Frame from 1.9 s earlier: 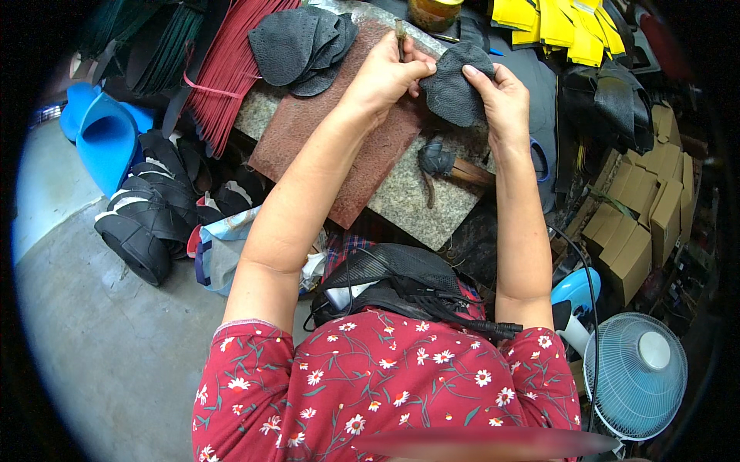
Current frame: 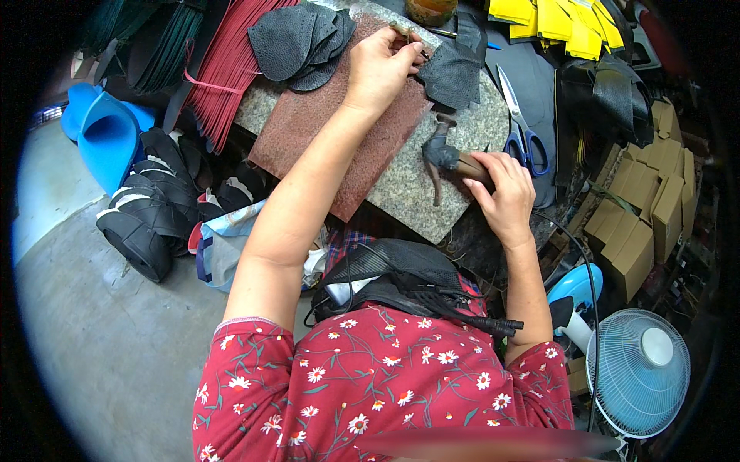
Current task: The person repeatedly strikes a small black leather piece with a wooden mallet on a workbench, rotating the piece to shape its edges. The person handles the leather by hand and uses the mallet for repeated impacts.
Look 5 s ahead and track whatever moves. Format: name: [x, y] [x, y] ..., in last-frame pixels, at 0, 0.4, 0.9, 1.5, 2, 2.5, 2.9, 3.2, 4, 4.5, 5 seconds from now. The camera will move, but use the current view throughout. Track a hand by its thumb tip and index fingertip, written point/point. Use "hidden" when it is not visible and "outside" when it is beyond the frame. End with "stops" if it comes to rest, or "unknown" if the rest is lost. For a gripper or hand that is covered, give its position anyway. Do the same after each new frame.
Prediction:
black leather piece: [450, 76] [449, 71] [451, 63] [452, 74] [467, 93] [458, 95] [460, 87] [456, 83] stops
wooden-handled hammer: [453, 161] [478, 110] [463, 101] [454, 164] stops
small metal awl: [408, 39] [411, 38] [401, 35] [409, 38] [407, 50] [402, 47] [406, 40] [432, 35] [418, 41] stops
left hand: [419, 44]/[420, 43] [421, 44]/[421, 43] [413, 41]/[411, 38] [442, 67]/[425, 48] [443, 74]/[420, 56] [437, 70]/[416, 56] [441, 68]/[422, 52] [433, 60]/[422, 38] [428, 48]/[427, 43] stops
right hand: [472, 179]/[480, 155] [489, 143]/[496, 121] [478, 130]/[485, 102] [475, 160]/[483, 137] [475, 80]/[473, 72] [474, 74]/[469, 68] [469, 69]/[469, 66] [462, 65]/[463, 63] stops

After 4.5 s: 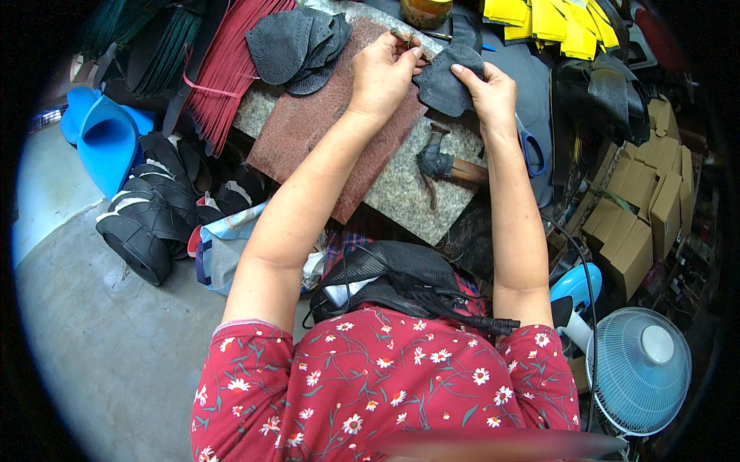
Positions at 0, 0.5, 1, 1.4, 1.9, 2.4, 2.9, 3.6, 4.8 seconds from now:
black leather piece: [445, 83] [447, 83] [446, 82] [451, 82] [454, 84] [453, 91] [448, 84] [459, 86] [461, 92]
wooden-handled hammer: [451, 167] [451, 167] [451, 167] [451, 165] [520, 83] [483, 75] [471, 81] [511, 73] [446, 164]
small metal awl: [410, 43] [409, 42] [410, 41] [429, 46] [445, 49] [443, 48] [423, 43] hidden [411, 50]
left hand: [419, 49]/[418, 46] [419, 49]/[418, 46] [420, 50]/[419, 46] [433, 56]/[430, 46] [437, 59]/[439, 50] [436, 59]/[436, 52] [430, 54]/[428, 49] [450, 61]/[450, 54] [443, 79]/[428, 62]
right hand: [454, 67]/[457, 66] [453, 70]/[460, 67] [453, 70]/[461, 66] [456, 165]/[473, 141] [525, 119]/[526, 102] [492, 98]/[498, 86] [481, 100]/[488, 90] [536, 101]/[540, 83] [470, 79]/[471, 68]

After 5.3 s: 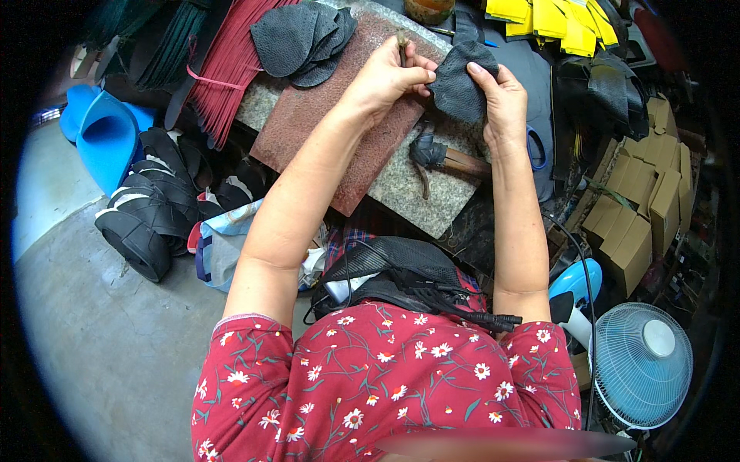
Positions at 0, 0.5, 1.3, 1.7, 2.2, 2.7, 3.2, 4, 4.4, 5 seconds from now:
small metal awl: [402, 50] [410, 40] [425, 33] [408, 36] [406, 45] [406, 42] [408, 42] [407, 33] [408, 39] [404, 50]
left hand: [434, 73]/[414, 57] [432, 66]/[415, 52] [428, 62]/[416, 41] [437, 66]/[423, 42] [441, 75]/[420, 53] [442, 68]/[424, 54] [440, 67]/[427, 55] [417, 46]/[415, 43] [441, 67]/[428, 49] [440, 73]/[422, 57]
right hand: [470, 66]/[471, 61] [464, 59]/[467, 59] [462, 58]/[470, 55] [470, 53]/[475, 44] [463, 55]/[473, 44] [463, 58]/[473, 47] [463, 58]/[473, 49] [454, 57]/[466, 56] [459, 60]/[474, 45] [465, 59]/[480, 47]

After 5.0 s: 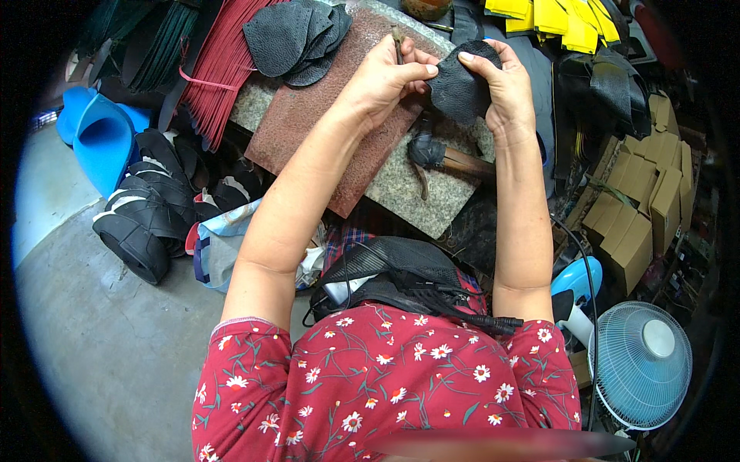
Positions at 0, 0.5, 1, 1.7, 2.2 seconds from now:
black leather piece: [461, 84] [454, 81] stops
small metal awl: [398, 46] [423, 33] [401, 22] [412, 38] [427, 37]
left hand: [436, 70]/[416, 53] [428, 63]/[416, 44] [424, 37]/[411, 30] [422, 45]/[421, 40] [434, 49]/[433, 33]
right hand: [461, 55]/[478, 42] [450, 53]/[468, 40] [447, 51]/[464, 41] [447, 53]/[463, 39] [457, 167]/[471, 141]

